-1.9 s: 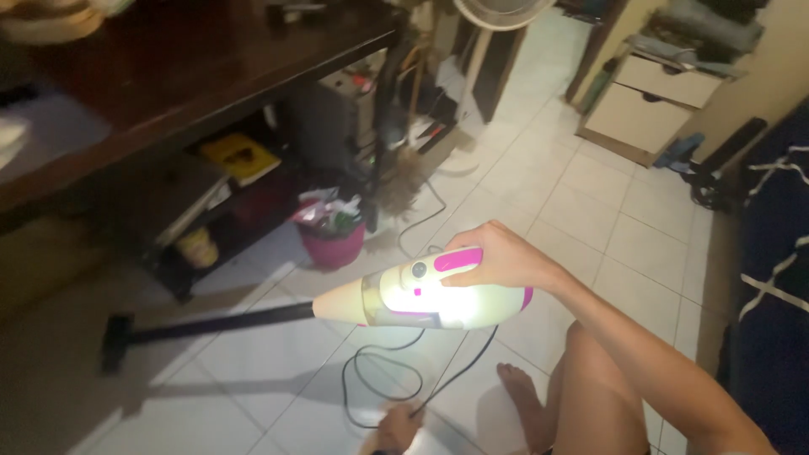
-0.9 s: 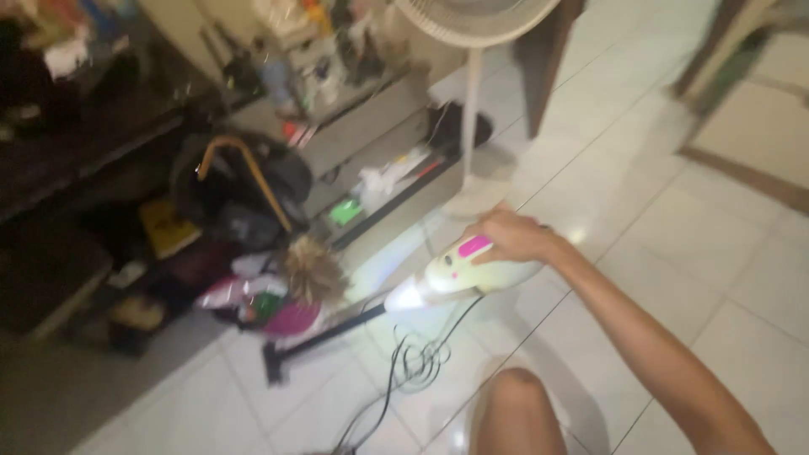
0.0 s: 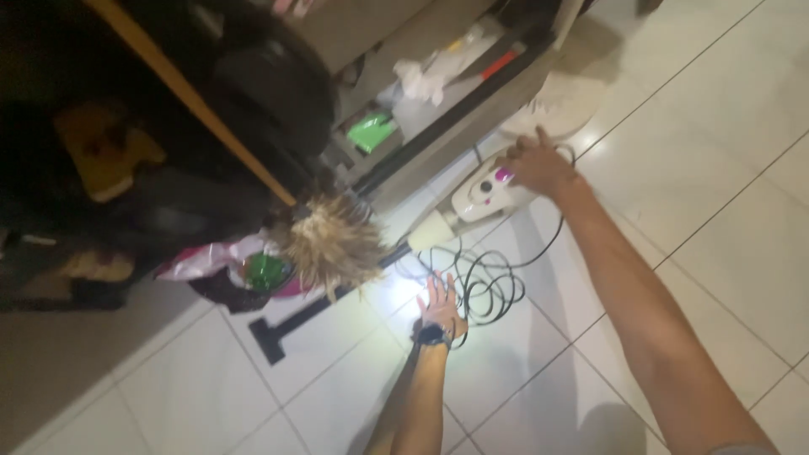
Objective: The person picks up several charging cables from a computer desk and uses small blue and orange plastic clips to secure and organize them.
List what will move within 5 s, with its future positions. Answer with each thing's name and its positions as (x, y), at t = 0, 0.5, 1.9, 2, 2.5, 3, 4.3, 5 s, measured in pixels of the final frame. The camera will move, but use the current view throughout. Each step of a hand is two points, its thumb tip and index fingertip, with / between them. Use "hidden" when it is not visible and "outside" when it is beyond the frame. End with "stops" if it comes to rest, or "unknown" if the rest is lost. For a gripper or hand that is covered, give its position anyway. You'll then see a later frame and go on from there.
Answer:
white and pink stick vacuum cleaner: (478, 200) (493, 173) (493, 173) (493, 173) hidden hidden hidden hidden
black vacuum power cord: (480, 284) (490, 262) (409, 411) stops
left hand: (462, 322)/(447, 273) (444, 276)/(429, 260) unknown
right hand: (516, 186)/(499, 166) (515, 214)/(508, 173) unknown

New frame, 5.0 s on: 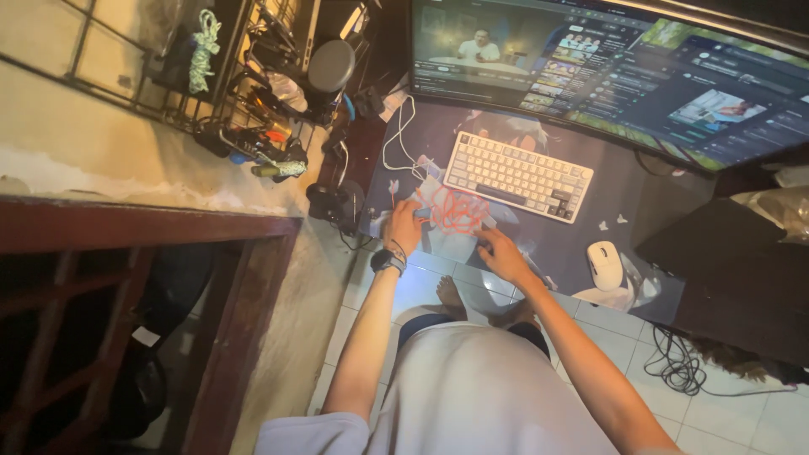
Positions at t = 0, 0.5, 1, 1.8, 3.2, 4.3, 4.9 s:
orange cable: (455, 212) (451, 230) (468, 246) (530, 289) (618, 380) (625, 380) (586, 370)
left hand: (417, 219)/(417, 205) (438, 238)/(436, 234) (462, 259)/(467, 251) (521, 313)/(536, 304) (623, 381)/(616, 372) (622, 387)/(621, 360) (579, 386)/(590, 384)
right hand: (479, 248)/(475, 231) (472, 261)/(464, 253) (479, 255)/(473, 242) (554, 315)/(534, 303) (638, 376)/(625, 360) (636, 396)/(619, 383) (605, 375)/(587, 363)

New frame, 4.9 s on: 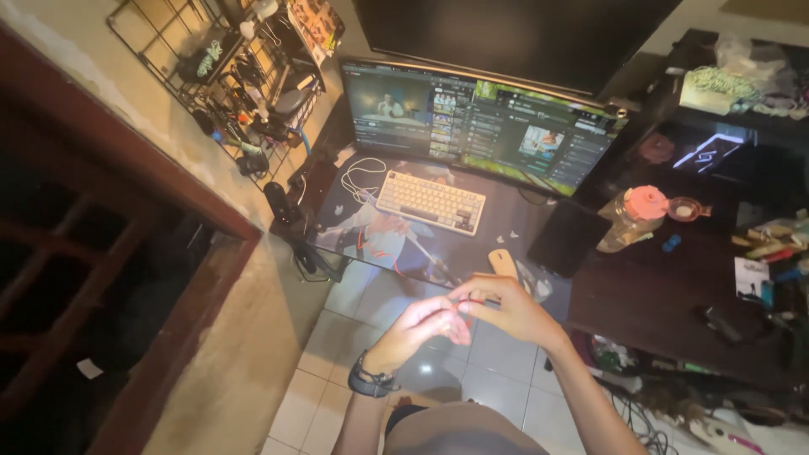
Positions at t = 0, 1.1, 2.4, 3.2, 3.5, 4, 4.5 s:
orange cable: (460, 316) (523, 340) (661, 338) (662, 337) (684, 361) (655, 342) (680, 383)
left hand: (445, 316)/(457, 320) (516, 335)/(533, 339) (640, 296)/(649, 297) (673, 330)/(685, 329) (679, 351)/(684, 349) (670, 338)/(677, 324) (672, 377)/(691, 391)
right hand: (465, 307)/(454, 300) (540, 355)/(527, 362) (700, 424)/(691, 430) (673, 376)/(651, 373) (704, 385)/(683, 389) (662, 397)/(637, 393) (697, 371)/(688, 376)

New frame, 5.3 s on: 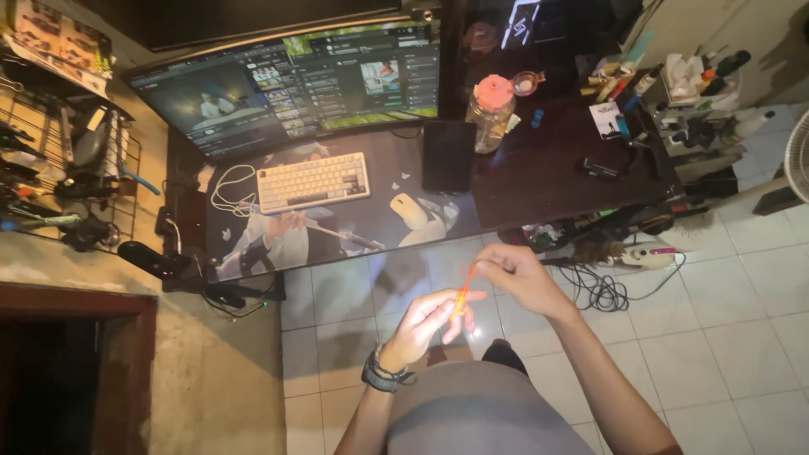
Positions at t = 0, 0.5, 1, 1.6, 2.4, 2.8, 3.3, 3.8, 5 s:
orange cable: (463, 294) (439, 308) (413, 294) (447, 289) (407, 274) (418, 272) (416, 275) (425, 269) (484, 263)
left hand: (450, 303)/(478, 293) (426, 307)/(442, 290) (399, 291)/(428, 280) (434, 298)/(453, 293) (397, 276)/(422, 274) (401, 268)/(428, 268) (403, 270)/(429, 271) (408, 260)/(434, 252) (452, 253)/(477, 262)
right hand: (478, 272)/(472, 279) (455, 305)/(448, 316) (449, 289)/(443, 297) (463, 276)/(458, 285) (532, 265)/(521, 239) (468, 276)/(463, 280) (498, 290)/(487, 261) (453, 279)/(439, 279) (512, 260)/(490, 262)

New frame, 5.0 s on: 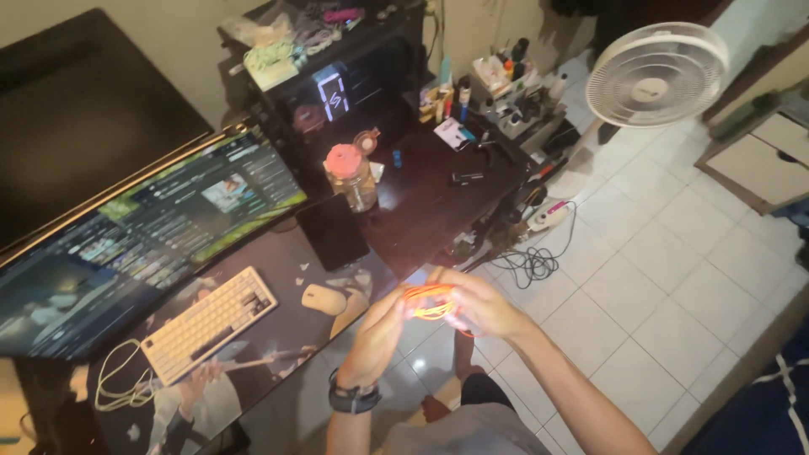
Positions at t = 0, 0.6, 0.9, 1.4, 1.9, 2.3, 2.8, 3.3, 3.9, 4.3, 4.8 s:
orange cable: (430, 301) (439, 286) (446, 276) (444, 272) (441, 294) (428, 291) (422, 296) (404, 307) (398, 318) (400, 317) (410, 310)
left hand: (399, 302)/(424, 302) (422, 279)/(441, 284) (425, 274)/(422, 270) (439, 288)/(434, 272) (431, 293)/(432, 287) (419, 297)/(412, 283) (409, 306)/(406, 298) (391, 324)/(385, 316) (381, 329)/(379, 320) (388, 329)/(384, 319) (395, 320)/(393, 313)
right hand: (453, 288)/(435, 298) (447, 271)/(445, 289) (442, 267)/(458, 285) (443, 263)/(463, 275) (440, 278)/(442, 272) (430, 294)/(425, 295) (423, 299)/(419, 298) (405, 305)/(403, 308) (398, 310)/(397, 313) (401, 309)/(403, 315) (410, 304)/(409, 307)

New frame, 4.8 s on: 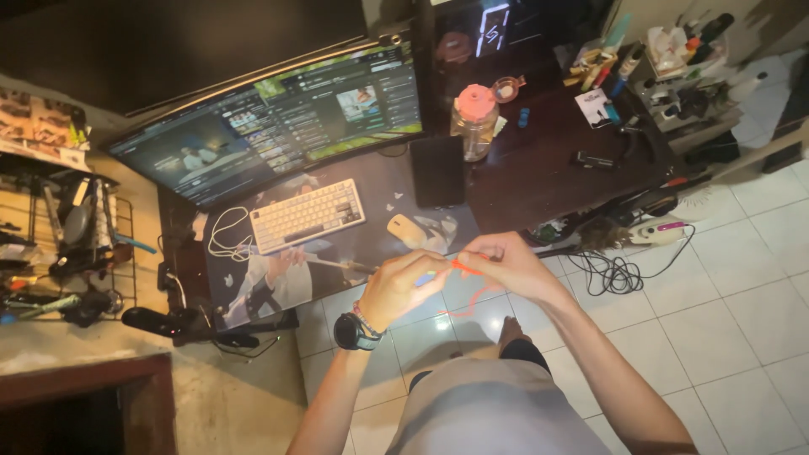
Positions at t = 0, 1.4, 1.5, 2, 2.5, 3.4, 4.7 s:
orange cable: (464, 267) (558, 209) (564, 207) (556, 198) (547, 180) (542, 199) (515, 206)
left hand: (446, 274)/(446, 267) (535, 208)/(531, 202) (537, 208)/(536, 203) (537, 201)/(530, 196) (532, 189)/(529, 184) (527, 204)/(522, 199) (508, 217)/(504, 214)
right hand: (464, 261)/(462, 263) (552, 192)/(544, 195) (551, 180)/(544, 188) (531, 190)/(530, 205) (556, 199)/(543, 205) (553, 195)/(544, 207) (537, 211)/(533, 221)

